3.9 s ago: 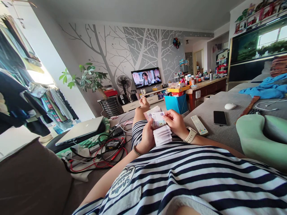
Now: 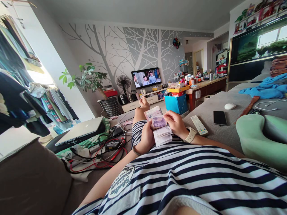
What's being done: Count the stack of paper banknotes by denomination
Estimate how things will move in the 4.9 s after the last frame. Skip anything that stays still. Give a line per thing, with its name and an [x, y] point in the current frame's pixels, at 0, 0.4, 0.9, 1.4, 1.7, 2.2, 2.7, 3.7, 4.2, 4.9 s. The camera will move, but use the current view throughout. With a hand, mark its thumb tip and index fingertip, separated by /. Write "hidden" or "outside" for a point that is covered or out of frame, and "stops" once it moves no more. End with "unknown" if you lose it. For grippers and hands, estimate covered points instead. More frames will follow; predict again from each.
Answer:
stack of paper banknotes: [159, 126] [159, 126] [159, 126] [159, 126] [159, 126] [159, 126] [159, 126] [159, 125] [159, 122] [156, 119]
left hand: [156, 119]/[155, 122] [155, 120]/[154, 122] [154, 120]/[154, 122] [155, 120]/[155, 122] [155, 120]/[155, 122] [156, 119]/[157, 122] [156, 119]/[156, 123] [156, 117]/[156, 119] [155, 113]/[154, 110] [149, 111]/[151, 111]
right hand: [163, 115]/[164, 120] [163, 115]/[164, 120] [162, 115]/[164, 120] [162, 116]/[163, 120] [162, 116]/[163, 121] [161, 117]/[163, 121] [162, 116]/[163, 121] [161, 116]/[163, 121] [162, 114]/[162, 119] [156, 113]/[161, 117]

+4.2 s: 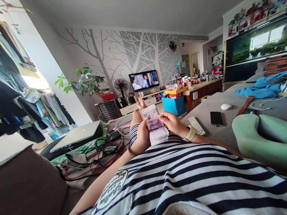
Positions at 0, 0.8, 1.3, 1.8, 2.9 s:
left hand: [151, 116]/[150, 113] [144, 114]/[147, 114] [149, 116]/[150, 115] [152, 122]/[153, 120] unknown
right hand: [157, 117]/[159, 122] [151, 116]/[157, 120] [155, 117]/[159, 123] [156, 118]/[162, 120] [157, 120]/[158, 124]

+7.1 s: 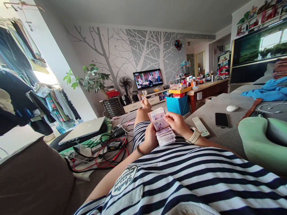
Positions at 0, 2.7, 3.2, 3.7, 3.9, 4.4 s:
left hand: [159, 122]/[160, 123] [158, 119]/[160, 121] [159, 125]/[161, 124] [161, 126]/[160, 125] stops

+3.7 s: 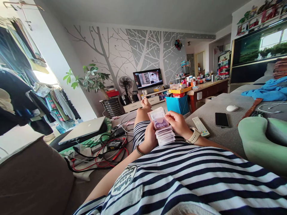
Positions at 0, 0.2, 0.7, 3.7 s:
left hand: [161, 125]/[160, 124] [160, 127]/[161, 125] [161, 127]/[161, 125] [157, 120]/[159, 121]

